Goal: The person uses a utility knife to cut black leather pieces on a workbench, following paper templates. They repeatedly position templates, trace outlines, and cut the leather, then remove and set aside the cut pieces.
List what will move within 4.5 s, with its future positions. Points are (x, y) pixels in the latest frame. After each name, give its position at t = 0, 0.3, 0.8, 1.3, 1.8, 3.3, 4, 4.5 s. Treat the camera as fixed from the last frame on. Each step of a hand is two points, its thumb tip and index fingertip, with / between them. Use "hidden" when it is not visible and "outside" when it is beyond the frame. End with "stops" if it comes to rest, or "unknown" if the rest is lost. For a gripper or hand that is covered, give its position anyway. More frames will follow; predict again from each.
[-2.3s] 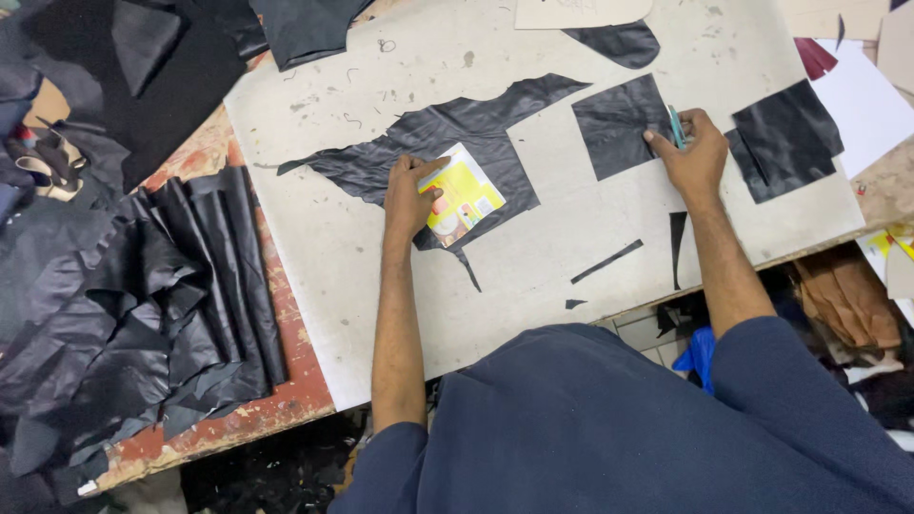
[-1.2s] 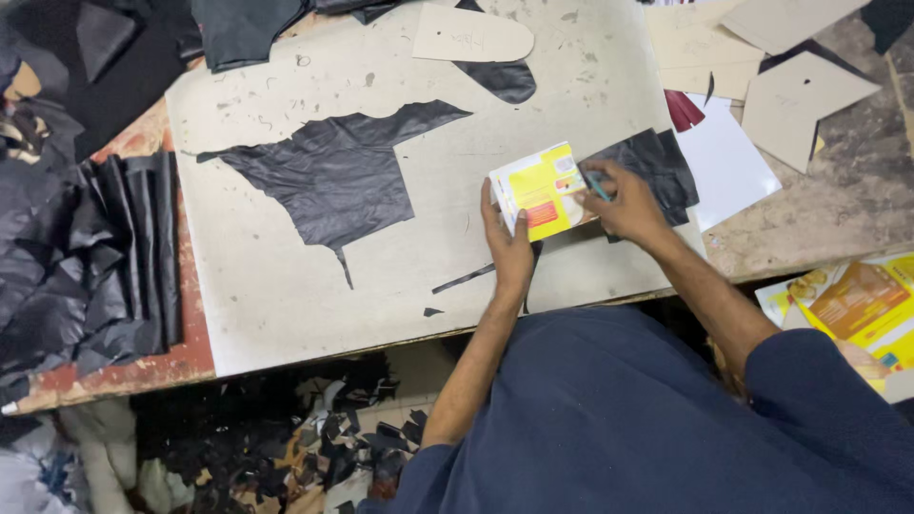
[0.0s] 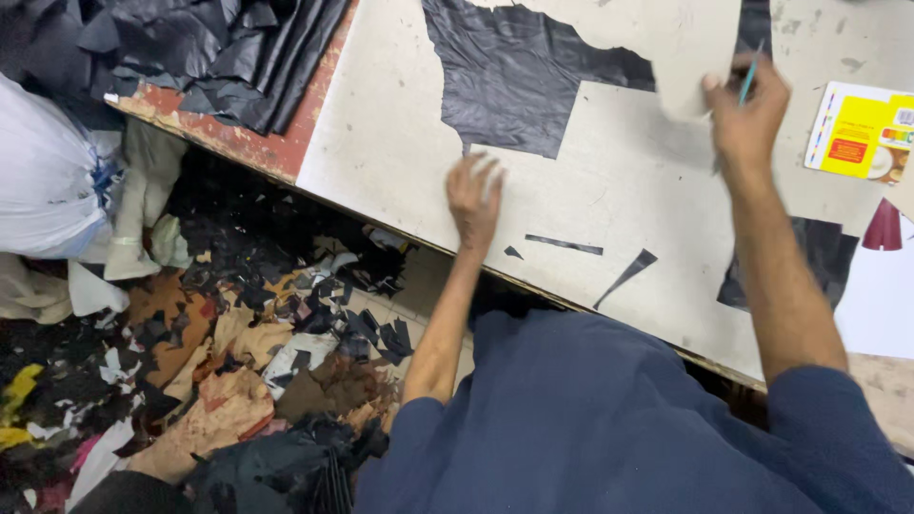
teal utility knife: (748, 79) (605, 227) (582, 169) (560, 184) (569, 183) (566, 189) (563, 188) (559, 187)
beige round-ended template: (694, 50) (591, 166) (518, 120) (519, 121) (526, 114) (520, 125) stops
left hand: (505, 174)/(496, 159) (539, 191)/(538, 160) (471, 115)/(472, 85) (476, 119)/(476, 90) (483, 109)/(483, 82) (464, 140)/(474, 121) stops
right hand: (706, 88)/(720, 75) (576, 202)/(590, 203) (576, 164)/(580, 148) (560, 187)/(562, 160) (565, 185)/(569, 155) (565, 193)/(567, 163) stops

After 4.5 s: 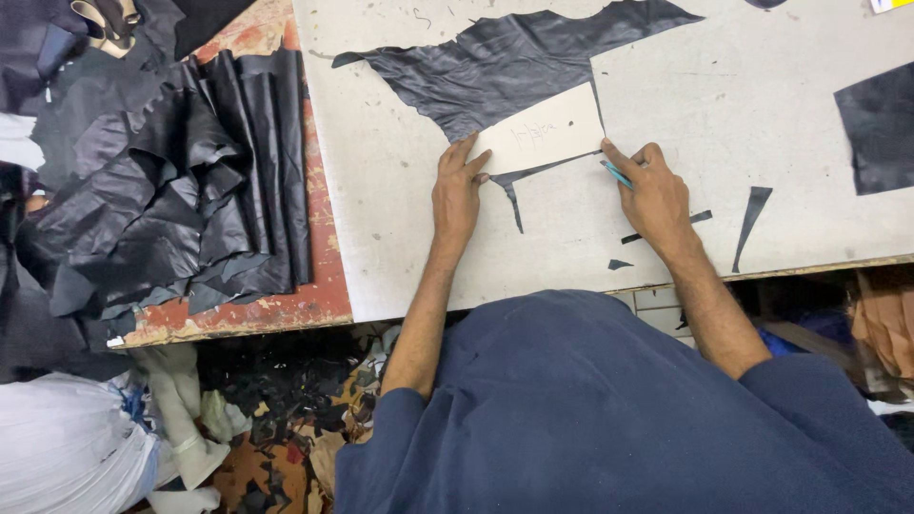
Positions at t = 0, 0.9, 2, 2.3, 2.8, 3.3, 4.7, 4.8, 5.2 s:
teal utility knife: (617, 173) (633, 174) (835, 252) (839, 253) (644, 278) (654, 305) (562, 197) (524, 175) (500, 167)
beige round-ended template: (540, 133) (553, 126) (543, 129) (547, 121) (566, 131) (577, 128) (558, 133) stops
left hand: (483, 176)/(490, 152) (515, 125)/(581, 115) (507, 119)/(575, 120) (516, 112)/(582, 115) (549, 118)/(603, 118) (586, 130)/(595, 118) (584, 127)/(560, 132) (591, 128)/(574, 121) (582, 132)/(587, 117)
right hand: (619, 174)/(606, 145) (625, 184)/(634, 144) (866, 269)/(867, 270) (855, 270)/(859, 270) (663, 290)/(669, 289) (654, 325)/(667, 326) (568, 211)/(566, 194) (545, 186)/(529, 168) (508, 178)/(491, 166)

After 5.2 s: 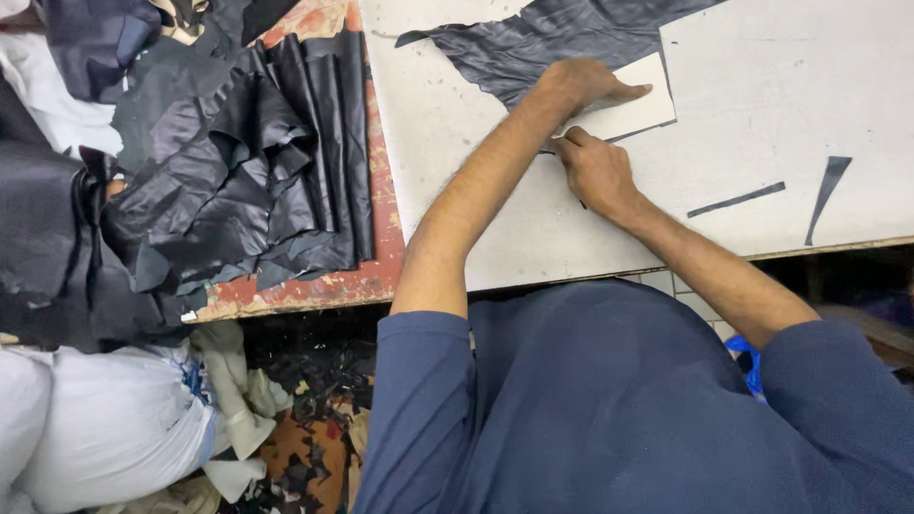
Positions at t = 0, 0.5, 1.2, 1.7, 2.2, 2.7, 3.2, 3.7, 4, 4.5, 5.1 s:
teal utility knife: (560, 143) (556, 154) (556, 99) (556, 55) (508, 62) (599, 49) (709, 41) (672, 73) (666, 80) (728, 92) (691, 36)
beige round-ended template: (617, 104) (613, 106) (600, 109) (605, 116) (613, 113) (608, 117) (596, 114) (598, 109) (597, 108) (606, 113) (477, 38)
left hand: (645, 105)/(648, 90) (620, 105)/(638, 93) (568, 109)/(638, 82) (600, 138)/(610, 108) (603, 134)/(635, 85) (600, 143)/(595, 134) (584, 140)/(619, 90) (573, 121)/(625, 73) (575, 118)/(625, 69) (604, 138)/(593, 71) (474, 51)/(449, 44)
right hand: (567, 154)/(550, 142) (581, 158)/(556, 148) (856, 57)/(805, 57) (556, 114)/(527, 115) (540, 109)/(521, 120) (567, 108)/(554, 101) (654, 73)/(633, 66) (672, 83)/(672, 62) (674, 95)/(673, 78) (721, 102)/(731, 89) (685, 58)/(692, 49)

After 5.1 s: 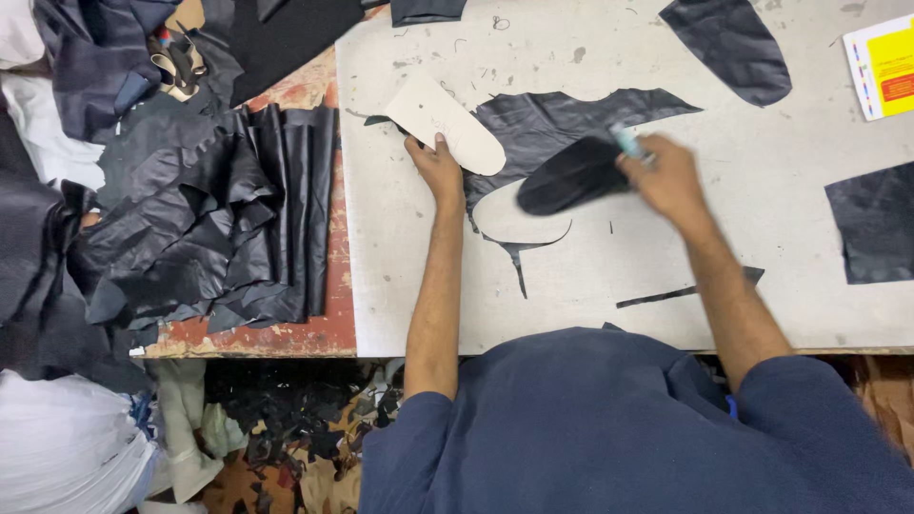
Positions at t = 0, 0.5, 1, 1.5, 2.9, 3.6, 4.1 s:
teal utility knife: (628, 144) (631, 161) (599, 116) (589, 129) (582, 159) stops
beige round-ended template: (444, 123) (504, 141) (537, 137) stops
large irregular black leather sheet: (543, 121) (543, 121) (543, 121) (454, 135) (463, 131) stops
round-ended black leather piece: (574, 176) (694, 51) stops
left hand: (439, 134)/(419, 125) (508, 161)/(465, 155) (441, 179)/(418, 161) (487, 172)/(490, 146) (517, 186)/(514, 143) (522, 185)/(515, 142) (507, 170)/(521, 134)
right hand: (623, 162)/(630, 154) (613, 168)/(616, 154) (578, 131)/(599, 117) (579, 133)/(599, 114) (591, 164)/(577, 134) stops

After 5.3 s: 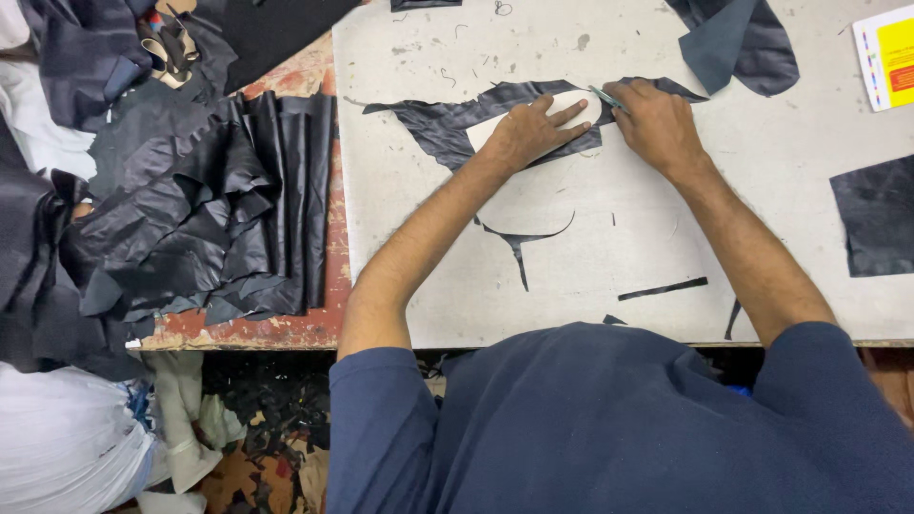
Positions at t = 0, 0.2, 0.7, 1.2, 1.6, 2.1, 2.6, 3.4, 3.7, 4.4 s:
teal utility knife: (608, 99) (602, 94) (616, 120) (609, 142) (589, 165) (515, 194) (591, 179) (630, 258) (600, 166) (499, 107)
beige round-ended template: (534, 124) (535, 126) (536, 132) (557, 137) (566, 149) (575, 156) (565, 145) (542, 127) (542, 130) (534, 137)
left hand: (542, 126)/(595, 121) (536, 123)/(595, 122) (527, 117)/(596, 113) (504, 167)/(601, 119) (516, 173)/(615, 121) (531, 182)/(630, 134) (519, 164)/(612, 123) (561, 119)/(607, 113) (513, 138)/(596, 112) (526, 162)/(537, 130)
right hand: (618, 111)/(611, 87) (620, 102)/(605, 87) (625, 135)/(617, 111) (602, 146)/(610, 123) (587, 155)/(607, 138) (515, 182)/(539, 174) (581, 172)/(603, 158) (654, 258)/(631, 247) (622, 185)/(604, 160) (515, 113)/(500, 106)

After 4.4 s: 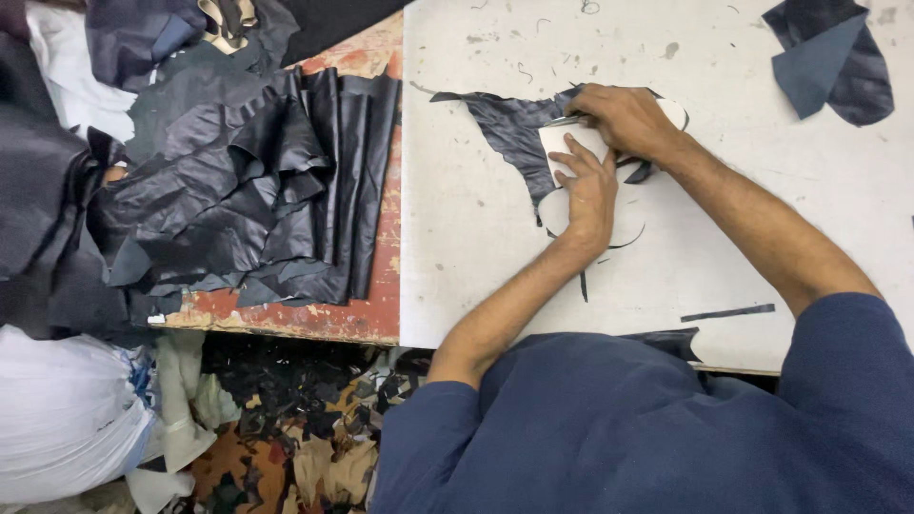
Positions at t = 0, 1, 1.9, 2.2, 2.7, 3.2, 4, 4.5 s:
teal utility knife: (571, 109) (687, 98) (556, 147) (570, 200) (665, 157) (665, 238) (805, 204) (881, 232)
beige round-ended template: (600, 143) (610, 136) (625, 132) (616, 141) (619, 134) (613, 121) (753, 117) (885, 98)
large irregular black leather sheet: (511, 126) (511, 126) (511, 126) (511, 126) (511, 126) (510, 122) (738, 191) (871, 188)
left hand: (588, 168)/(602, 137) (569, 173)/(625, 130) (609, 130)/(589, 123) (615, 126)/(595, 117) (605, 118)/(612, 107) (584, 158)/(583, 110) (735, 139)/(729, 120) (860, 123)/(852, 108)
right hand: (587, 117)/(572, 108) (706, 101)/(687, 97) (555, 154)/(555, 137) (571, 211)/(571, 192) (633, 168)/(671, 158) (654, 242)/(658, 233) (771, 208)/(782, 162) (876, 210)/(840, 221)

